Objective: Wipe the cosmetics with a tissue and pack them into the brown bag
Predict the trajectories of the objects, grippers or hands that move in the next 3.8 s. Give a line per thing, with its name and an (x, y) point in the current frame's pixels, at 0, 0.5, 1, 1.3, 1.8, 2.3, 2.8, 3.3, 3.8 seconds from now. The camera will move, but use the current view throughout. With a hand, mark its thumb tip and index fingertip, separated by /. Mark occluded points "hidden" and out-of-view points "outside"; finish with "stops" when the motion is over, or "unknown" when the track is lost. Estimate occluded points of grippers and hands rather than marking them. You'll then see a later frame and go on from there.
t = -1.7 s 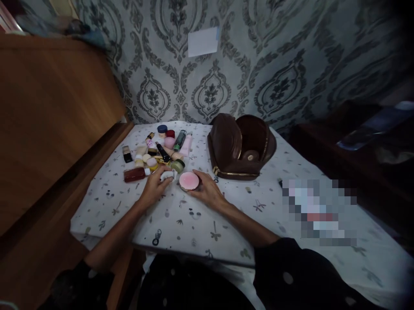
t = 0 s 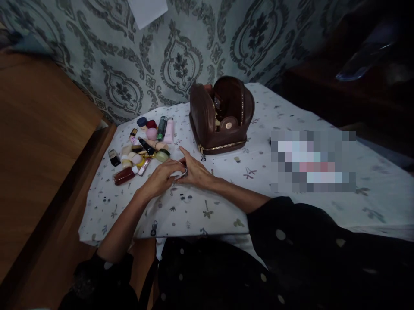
white tissue: (177, 175) (172, 184) (159, 176) (163, 168) (172, 173) (179, 172) (168, 179) (155, 178) (157, 180)
round cosmetic jar with pink top: (182, 170) (177, 171) (176, 171) (176, 171) (179, 171) (183, 170) (177, 170) (176, 169) (172, 171)
left hand: (176, 175)/(186, 174) (162, 186)/(180, 183) (160, 178)/(168, 172) (162, 170)/(172, 164) (164, 175)/(182, 169) (175, 174)/(190, 170) (161, 184)/(174, 173) (157, 180)/(158, 170) (159, 182)/(161, 174)
right hand: (175, 182)/(178, 145) (177, 182)/(176, 147) (176, 182)/(175, 148) (176, 183)/(174, 148) (176, 182)/(174, 148) (176, 181)/(176, 148) (175, 183)/(174, 149) (171, 180)/(171, 164) (170, 181)/(170, 171)

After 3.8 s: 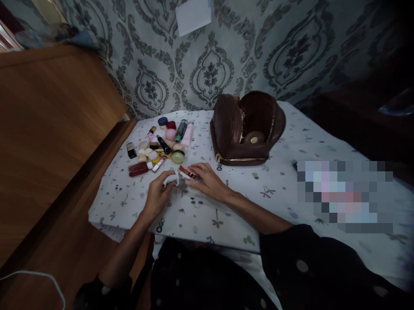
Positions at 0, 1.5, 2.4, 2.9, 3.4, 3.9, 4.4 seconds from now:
white tissue: (172, 178) (178, 172) (175, 173) (178, 172) (175, 173) stops
left hand: (174, 181)/(177, 174) (180, 172)/(187, 166) (177, 173)/(183, 167) (179, 173)/(186, 166) (176, 175)/(182, 168) stops
right hand: (185, 183)/(185, 172) (190, 183)/(190, 181) (188, 183)/(188, 179) (190, 185)/(189, 174) (188, 185)/(189, 181) (188, 186)/(191, 181) (186, 183)/(186, 178)

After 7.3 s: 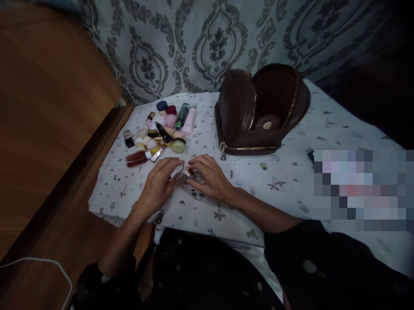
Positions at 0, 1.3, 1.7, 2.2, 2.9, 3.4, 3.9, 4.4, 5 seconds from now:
white tissue: (178, 170) (172, 167) (180, 172) (175, 167) (171, 164) (176, 166) (185, 155) (188, 163) (180, 160)
round cosmetic jar with pink top: (188, 172) (186, 170) (191, 171) (188, 170) (185, 167) (187, 162) (191, 153) (196, 160) (195, 156)
left hand: (177, 172)/(186, 163) (173, 169)/(179, 161) (180, 173)/(189, 164) (177, 168)/(184, 160) (173, 165)/(182, 159) (171, 169)/(184, 162) (176, 175)/(190, 168) (180, 180)/(195, 172) (179, 164)/(187, 154)
right hand: (186, 179)/(188, 173) (189, 180)/(189, 174) (188, 177)/(191, 174) (187, 180)/(187, 173) (189, 181)/(176, 152) (180, 177)/(174, 153) (192, 163)/(188, 149) (203, 163)/(192, 156) (202, 161)/(190, 144)

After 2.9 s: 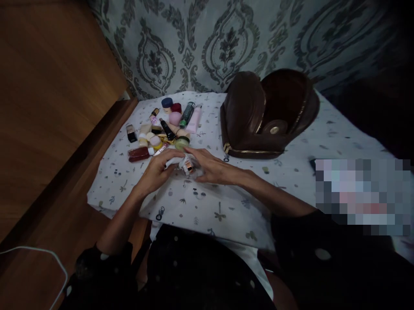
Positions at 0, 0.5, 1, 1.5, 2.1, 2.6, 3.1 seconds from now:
white tissue: (176, 162) (181, 164) (193, 154) (196, 162) (187, 158) (179, 152) (191, 163)
round cosmetic jar with pink top: (190, 165) (192, 161) (198, 152) (203, 159) (202, 155) (218, 146) (323, 43)
left hand: (178, 163)/(188, 157) (176, 167)/(190, 161) (182, 173)/(198, 167) (186, 178)/(203, 172) (186, 162)/(194, 153) (183, 146)/(180, 142) (196, 162)/(192, 157)
right hand: (192, 180)/(182, 149) (184, 175)/(179, 150) (199, 162)/(194, 148) (210, 162)/(198, 155) (210, 161)/(197, 143) (218, 166)/(210, 135) (307, 61)/(329, 27)

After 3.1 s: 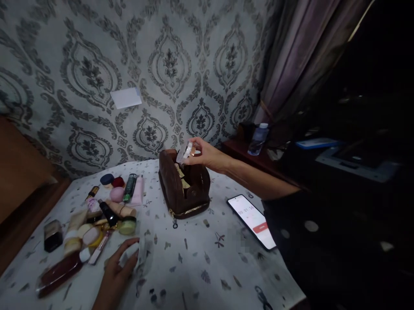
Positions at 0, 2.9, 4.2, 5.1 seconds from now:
white tissue: (136, 253) (140, 258) hidden (126, 250)
round cosmetic jar with pink top: (187, 152) hidden hidden (186, 177)
left hand: (140, 251)/(138, 241) (142, 258)/(143, 248) unknown
right hand: (183, 162)/(187, 144) (188, 172)/(185, 169) (188, 185)/(187, 185) (128, 237)/(138, 244)

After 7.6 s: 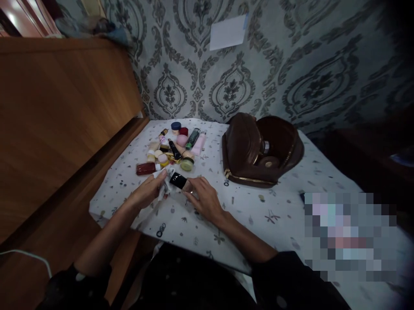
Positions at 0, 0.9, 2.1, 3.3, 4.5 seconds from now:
white tissue: (163, 181) (180, 172) (183, 181) (181, 172) (179, 169)
beige foundation bottle with black cap: (183, 183) (184, 189) (186, 194) (187, 189) (189, 187)
left hand: (170, 170)/(171, 184) (185, 172)/(185, 177) (181, 185)/(186, 176) (183, 174)/(185, 168) (184, 170)/(182, 166)
right hand: (184, 192)/(183, 180) (184, 196)/(184, 190) (186, 194)/(185, 188) (189, 189)/(182, 175) (193, 182)/(184, 178)

